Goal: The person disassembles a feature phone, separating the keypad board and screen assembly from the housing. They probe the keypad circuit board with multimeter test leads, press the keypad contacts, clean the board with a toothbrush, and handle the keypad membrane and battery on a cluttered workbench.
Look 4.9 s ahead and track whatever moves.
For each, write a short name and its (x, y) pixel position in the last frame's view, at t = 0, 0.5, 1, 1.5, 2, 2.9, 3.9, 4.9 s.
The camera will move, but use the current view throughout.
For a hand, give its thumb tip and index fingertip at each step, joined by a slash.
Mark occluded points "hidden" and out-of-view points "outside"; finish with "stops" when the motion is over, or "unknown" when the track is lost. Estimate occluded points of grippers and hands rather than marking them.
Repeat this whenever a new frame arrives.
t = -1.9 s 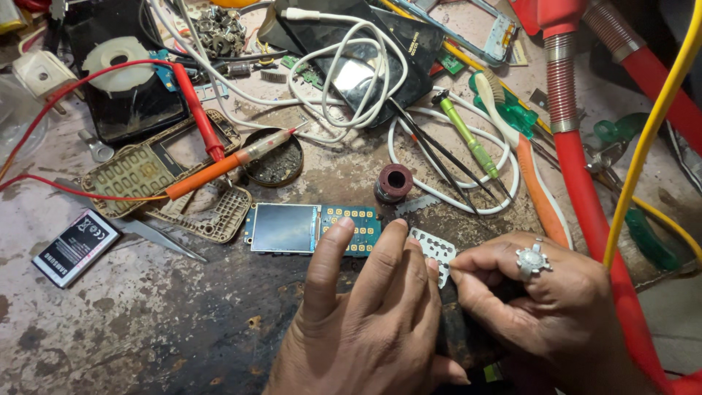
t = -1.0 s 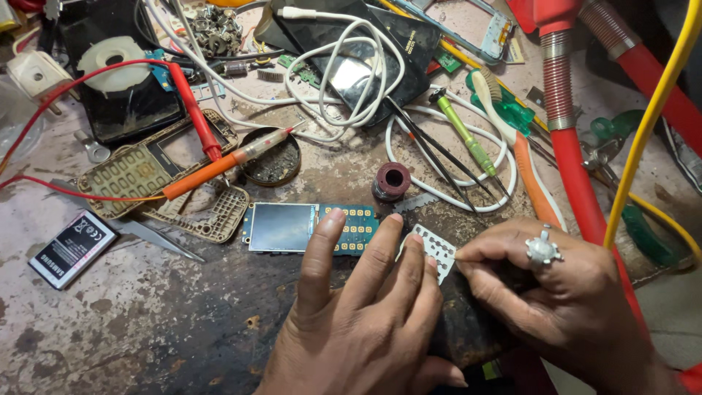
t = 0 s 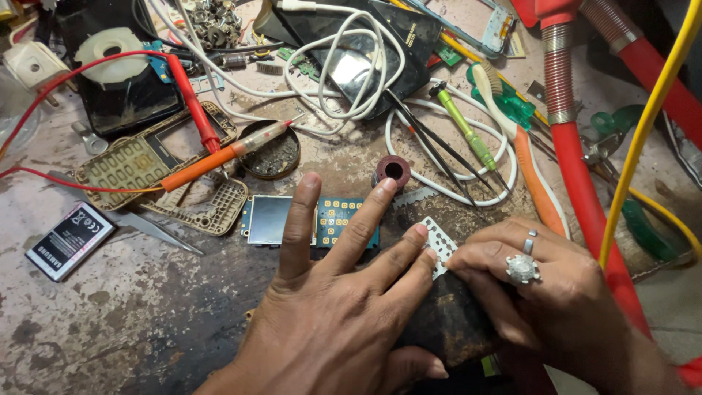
left hand: (440, 377)/(424, 248) (438, 375)/(425, 246) (437, 376)/(424, 245) (461, 376)/(422, 247) (471, 352)/(422, 261) (458, 346)/(424, 256) (420, 305)/(411, 268) (439, 356)/(422, 274)
right hand: (461, 274)/(459, 259) (462, 272)/(461, 256) (458, 272)/(457, 254) (484, 255)/(484, 239) (468, 259)/(466, 245) (469, 248)/(470, 235) (493, 281)/(495, 265) (469, 275)/(470, 259)

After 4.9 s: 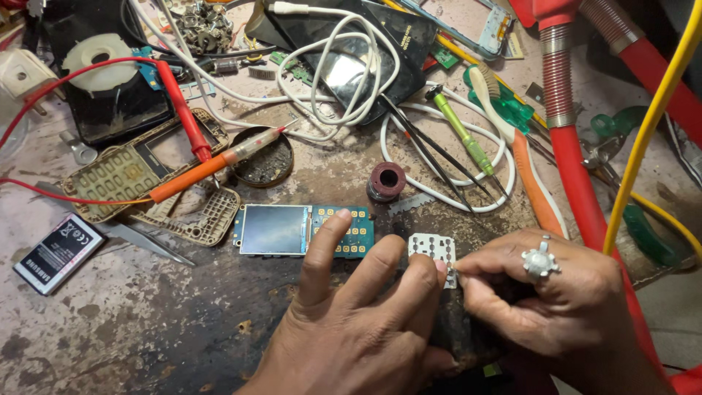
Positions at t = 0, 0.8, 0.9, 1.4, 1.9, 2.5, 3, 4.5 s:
left hand: (438, 363)/(420, 279) (444, 385)/(407, 295) (443, 386)/(408, 296) (444, 381)/(417, 276) (448, 385)/(413, 276) (449, 384)/(415, 274) (451, 386)/(410, 287) (456, 380)/(427, 255)
right hand: (468, 280)/(469, 264) (470, 278)/(470, 263) (471, 271)/(468, 258) (463, 268)/(462, 256) (463, 258)/(459, 244) (464, 259)/(463, 246) (465, 259)/(463, 246) (463, 249)/(462, 236)

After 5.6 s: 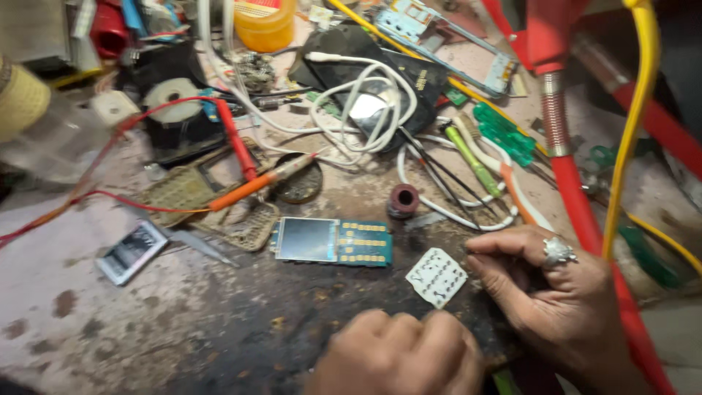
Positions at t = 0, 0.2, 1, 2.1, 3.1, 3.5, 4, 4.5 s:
left hand: (443, 353)/(432, 351) (458, 350)/(434, 380) (451, 329)/(456, 324) (467, 338)/(429, 295) (473, 353)/(435, 290) (471, 358)/(439, 297) (454, 344)/(438, 296) (428, 318)/(433, 303)
right hand: (475, 266)/(477, 245) (443, 273)/(440, 252) (536, 280)/(555, 262) (472, 281)/(462, 258) (505, 297)/(502, 276) (485, 294)/(491, 277) (481, 301)/(484, 291) (477, 302)/(482, 292)

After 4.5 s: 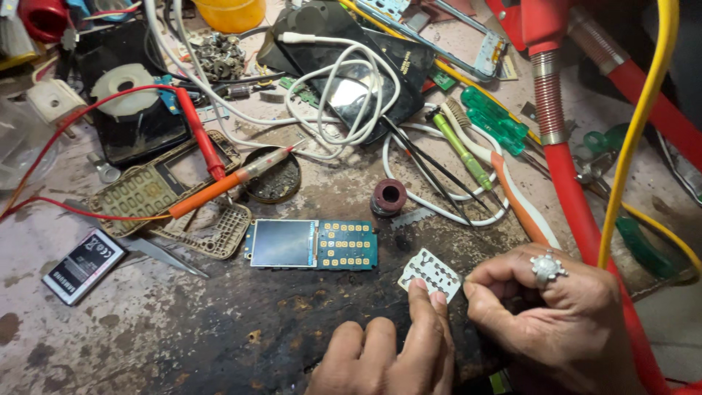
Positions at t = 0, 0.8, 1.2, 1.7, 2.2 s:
left hand: (419, 315)/(424, 300) (423, 319)/(427, 293) (423, 321)/(426, 292) (429, 333)/(427, 296) (425, 337)/(420, 311)
right hand: (468, 296)/(473, 285) (471, 291)/(476, 281) (478, 285)/(486, 275) (456, 275)/(456, 266) (449, 277)/(451, 267)

